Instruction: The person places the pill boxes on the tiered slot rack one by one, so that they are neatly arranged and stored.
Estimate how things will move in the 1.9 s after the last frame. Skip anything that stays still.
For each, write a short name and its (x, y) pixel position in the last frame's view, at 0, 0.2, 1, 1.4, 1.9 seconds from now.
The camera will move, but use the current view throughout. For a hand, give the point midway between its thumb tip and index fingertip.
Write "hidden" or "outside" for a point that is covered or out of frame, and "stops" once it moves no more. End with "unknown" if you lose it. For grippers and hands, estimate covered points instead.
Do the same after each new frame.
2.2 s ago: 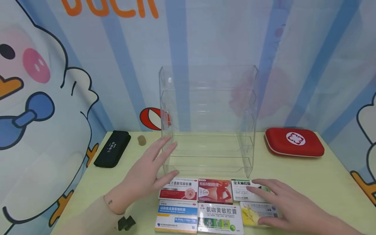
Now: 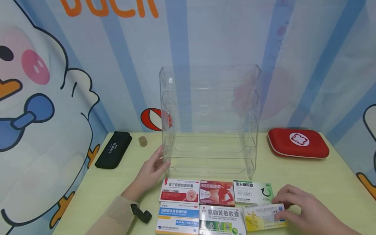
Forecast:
yellow and white pill box: (265, 217) (259, 194) (213, 117) (203, 86) (196, 69)
right hand: (264, 202) (263, 184) (222, 115) (214, 88) (208, 72)

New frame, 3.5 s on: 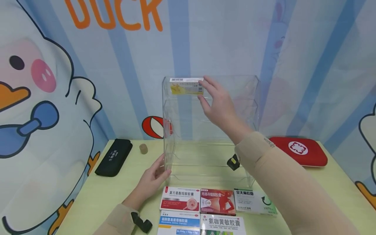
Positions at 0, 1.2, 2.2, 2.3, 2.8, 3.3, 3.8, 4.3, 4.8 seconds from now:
large white pill box with green picture strip: (223, 226) (223, 226) (223, 226) (223, 226) (223, 228) (224, 228) (224, 228) (227, 201) (235, 144)
right hand: (197, 91) (207, 157) (224, 210) (224, 216) (227, 223) (227, 222) (229, 215) (233, 190) (245, 143)

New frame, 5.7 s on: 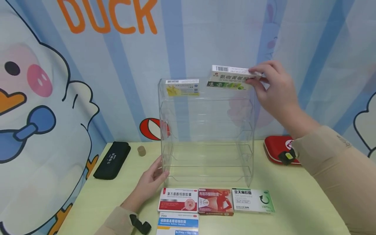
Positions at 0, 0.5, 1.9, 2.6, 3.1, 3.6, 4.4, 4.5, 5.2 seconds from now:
large white pill box with green picture strip: (231, 78) (231, 68) (228, 84) stops
right hand: (243, 80) (241, 70) (236, 82) (236, 85) (222, 113) (214, 142) (190, 190) (189, 194) (186, 208)

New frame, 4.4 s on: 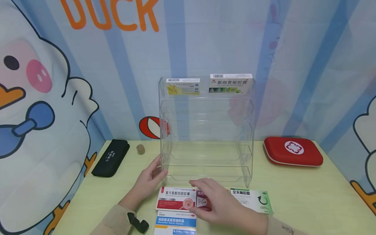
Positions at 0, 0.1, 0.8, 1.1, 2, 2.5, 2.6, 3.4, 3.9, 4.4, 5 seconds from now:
blue and white pill box with orange stripe: (175, 225) (175, 225) (175, 225) (175, 225) (176, 225) (176, 224) (176, 224) (192, 158) (197, 114) (193, 99) (189, 105)
right hand: (189, 189) (187, 193) (184, 208) (184, 212) (184, 219) (184, 213) (185, 212) (204, 155) (211, 116) (206, 102) (200, 107)

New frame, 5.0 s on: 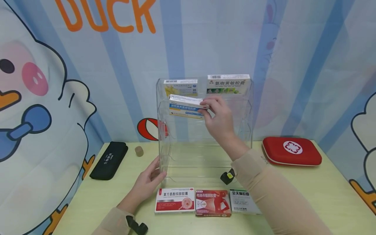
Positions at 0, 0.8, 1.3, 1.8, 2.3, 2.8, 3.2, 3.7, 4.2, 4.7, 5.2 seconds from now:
white and green pill box with circular arrow: (244, 202) (244, 202) (244, 202) (244, 202) (244, 202) (244, 202) (244, 202) (244, 202) (244, 202) (252, 202) (255, 202)
right hand: (198, 108) (193, 108) (192, 108) (197, 114) (206, 135) (216, 163) (225, 181) (237, 188) (243, 189) (244, 192) (246, 191)

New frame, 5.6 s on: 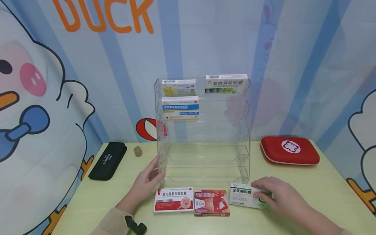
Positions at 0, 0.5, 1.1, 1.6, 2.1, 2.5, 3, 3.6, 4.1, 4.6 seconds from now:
white and green pill box with circular arrow: (250, 196) (247, 170) (238, 128) (232, 96) (227, 95) (226, 102) (226, 107) stops
right hand: (246, 186) (249, 164) (242, 127) (241, 98) (234, 95) (230, 102) (228, 104) (227, 105) (226, 110) (216, 130)

